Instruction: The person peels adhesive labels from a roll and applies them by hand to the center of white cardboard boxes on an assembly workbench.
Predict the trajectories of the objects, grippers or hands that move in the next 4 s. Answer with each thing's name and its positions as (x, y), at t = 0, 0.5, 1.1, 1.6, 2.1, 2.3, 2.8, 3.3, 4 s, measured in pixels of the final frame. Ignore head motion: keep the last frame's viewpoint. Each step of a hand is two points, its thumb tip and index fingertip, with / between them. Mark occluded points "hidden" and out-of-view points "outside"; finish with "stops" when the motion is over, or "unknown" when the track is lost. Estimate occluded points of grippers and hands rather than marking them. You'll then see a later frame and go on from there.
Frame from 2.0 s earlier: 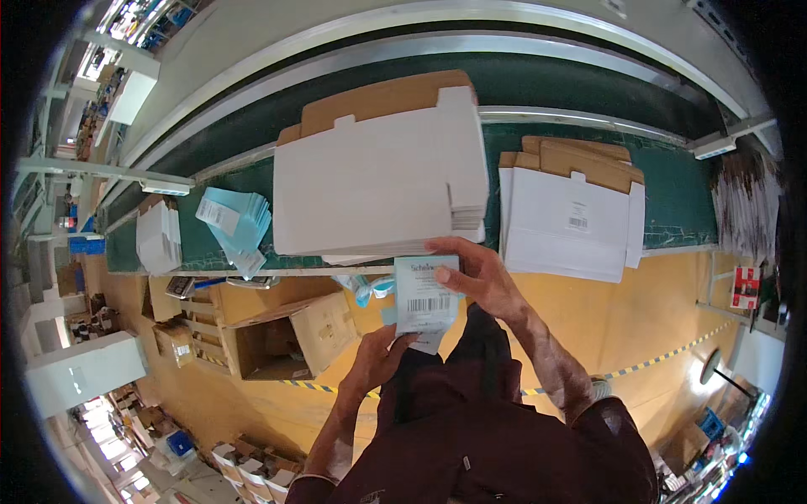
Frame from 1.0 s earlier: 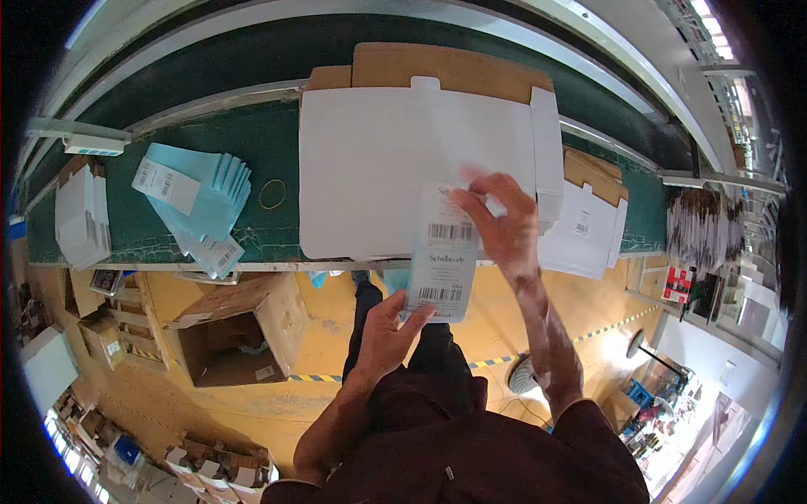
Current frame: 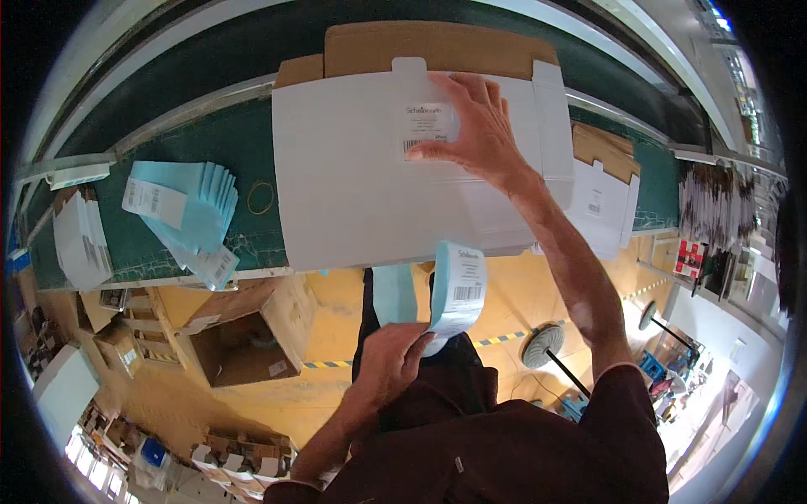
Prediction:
blue backing strip of barcode labels: (454, 296) (448, 206) (329, 181) (514, 290) (526, 312) (505, 320) (440, 314) (441, 248) (434, 260)
flat white cardboard box: (422, 151) (425, 140) (441, 125) (573, 195) (595, 204) stops
clear barcode label: (429, 132) (415, 129) (399, 126) (578, 191) (597, 200) stops
clear barcode label: (464, 277) (494, 158) (314, 116) (484, 273) (486, 278) (475, 287) (453, 267) (442, 140) (422, 145)
clear barcode label: hidden hidden hidden hidden hidden hidden hidden (441, 210) (436, 226)
left hand: (428, 334)/(427, 327) (429, 179)/(424, 167) (310, 172)/(298, 150) (492, 322)/(486, 304) (496, 330)/(492, 321) (489, 318)/(485, 301) (444, 312)/(439, 301) (436, 284)/(438, 277) (422, 299)/(423, 298)
right hand: (414, 137)/(437, 82) (490, 137)/(542, 98) (548, 142)/(577, 140) (629, 215)/(628, 212) (560, 293)/(545, 268) (518, 314)/(516, 291) (460, 266)/(465, 256) (437, 125)/(442, 116) (409, 124)/(426, 90)

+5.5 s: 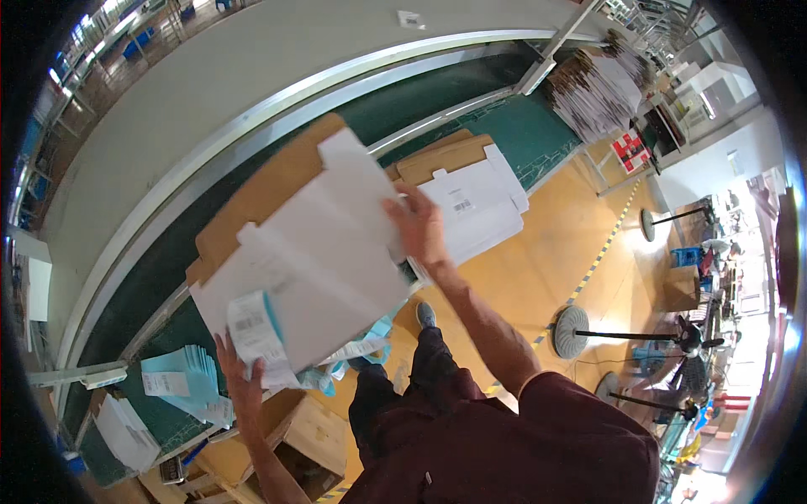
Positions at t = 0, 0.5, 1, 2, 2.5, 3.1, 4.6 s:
blue backing strip of barcode labels: (261, 340) (422, 331) (385, 313) hidden hidden hidden hidden
flat white cardboard box: (303, 252) (457, 204) stops
clear barcode label: (271, 271) (454, 200) stops
clear barcode label: (250, 318) (420, 321) hidden hidden hidden hidden hidden
left hand: (259, 360)/(236, 337) (421, 359)/(418, 352) (362, 336)/(355, 320) (381, 322)/(376, 314) (436, 317)/(430, 300) (404, 350)/(404, 332) (409, 362)/(408, 339)
right hand: (394, 202)/(403, 188) (510, 185)/(516, 177) (435, 327)/(435, 297) (456, 361)/(454, 353) (529, 339)/(525, 333) (506, 365)/(506, 356) (451, 374)/(454, 362)

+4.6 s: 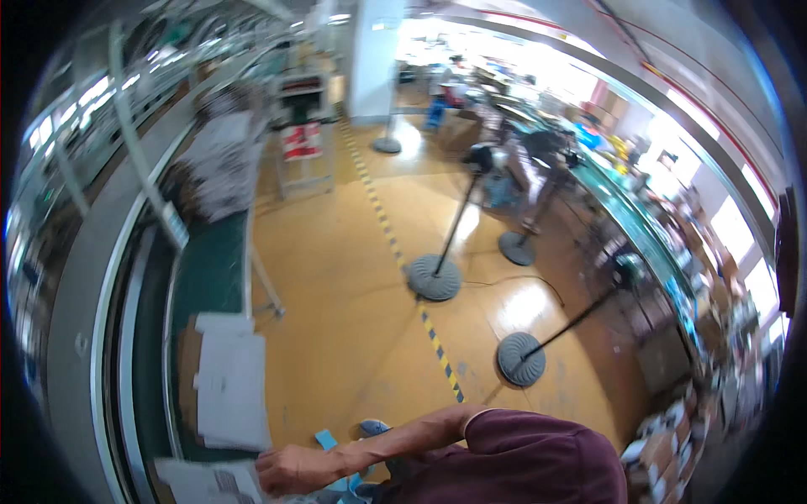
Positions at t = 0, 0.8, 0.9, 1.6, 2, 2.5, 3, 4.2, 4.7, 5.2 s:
left hand: (320, 484)/(304, 472) outside outside outside outside outside outside outside stops
right hand: (277, 498)/(274, 489) outside outside outside outside outside outside outside outside outside

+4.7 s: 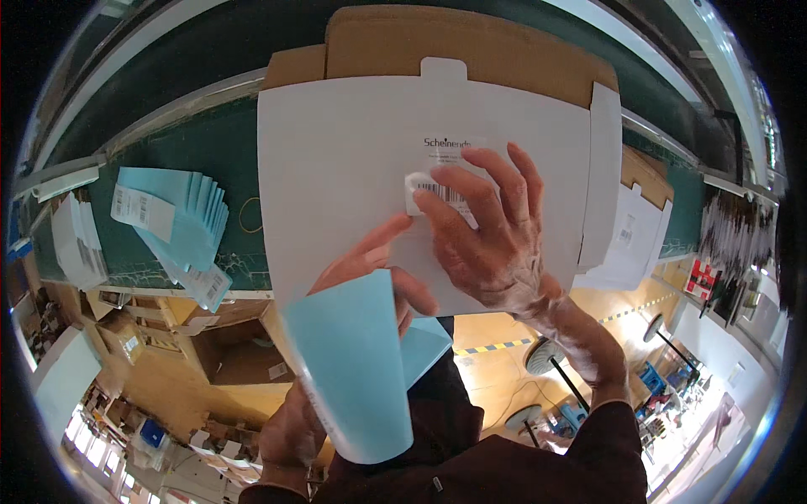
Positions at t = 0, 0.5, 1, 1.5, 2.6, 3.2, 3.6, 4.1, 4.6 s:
blue backing strip of barcode labels: (356, 363) (341, 367) (372, 365) (420, 316) (458, 286) (485, 286) (481, 285) (474, 286) (472, 286)
clear barcode label: (441, 176) (437, 177) (442, 172) (445, 174) (443, 173) (453, 180) (459, 182) stops
left hand: (363, 248)/(405, 223) (352, 257)/(401, 226) (380, 268)/(411, 220) (412, 200)/(419, 218) (423, 204)/(421, 221) (449, 208)/(441, 220) (448, 210)/(441, 220) (436, 216)/(433, 228) (432, 218)/(428, 228)
right hand: (445, 227)/(436, 203) (433, 220)/(421, 198) (442, 215)/(438, 199) (455, 121)/(452, 107) (417, 123)/(400, 117) (439, 134)/(404, 150) (434, 151)/(418, 168) (429, 161)/(423, 165) (427, 159)/(413, 155)

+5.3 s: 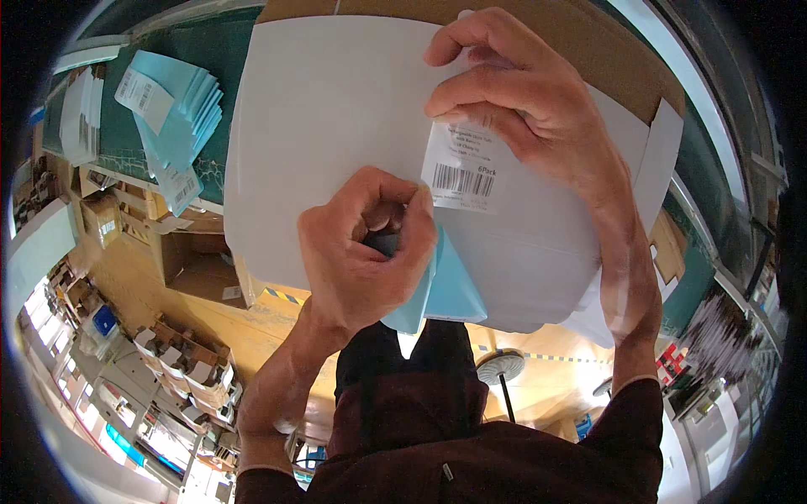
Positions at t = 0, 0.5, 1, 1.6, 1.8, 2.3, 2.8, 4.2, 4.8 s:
blue backing strip of barcode labels: (444, 283) (442, 287) (446, 290) (435, 288) (433, 288) (410, 304) (410, 328) (320, 300) (316, 298)
left hand: (424, 199)/(414, 206) (421, 207)/(410, 211) (426, 214)/(414, 216) (410, 202)/(402, 214) (407, 200)/(398, 215) (402, 225)/(382, 242) (400, 262)/(391, 212) (287, 240)/(250, 213) (281, 238)/(251, 210)
right hand: (443, 125)/(437, 111) (451, 124)/(445, 113) (450, 139)/(446, 127) (432, 126)/(426, 114) (419, 116)/(415, 98) (433, 109)/(449, 54) (419, 78)/(439, 31) (420, 157)/(501, 65) (409, 251)/(465, 169)

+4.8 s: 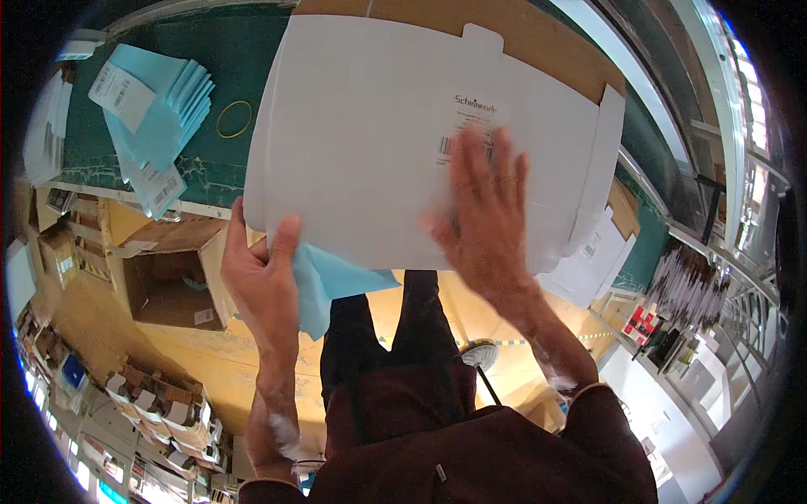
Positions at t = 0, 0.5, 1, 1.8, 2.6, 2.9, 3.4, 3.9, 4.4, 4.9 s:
blue backing strip of barcode labels: (330, 280) (333, 270) (315, 282) (470, 341) (387, 372) (360, 416) (445, 452) (436, 451) (411, 362) (434, 279)
flat white cardboard box: (431, 136) (457, 135) (445, 146) (562, 229) (588, 255) stops
clear barcode label: (467, 132) (470, 137) (449, 145) (562, 233) (590, 261) stops
clear barcode label: hidden hidden hidden hidden hidden hidden (432, 468) (439, 450) (419, 363) (472, 177)
left hand: (295, 217)/(250, 199) (302, 208)/(249, 179) (291, 228)/(241, 190) (470, 306)/(458, 279) (355, 404)/(346, 355) (339, 401)/(348, 369) (506, 450)/(523, 446) (433, 459)/(444, 440) (404, 348)/(404, 327) (409, 323)/(411, 310)
right hand: (419, 219)/(465, 141) (418, 238)/(435, 184) (372, 254)/(376, 203) (592, 289)/(590, 285) (448, 331)/(412, 311) (400, 421)/(426, 345) (447, 470)/(455, 445) (451, 452)/(461, 445) (441, 368)/(449, 363) (488, 156)/(500, 143)

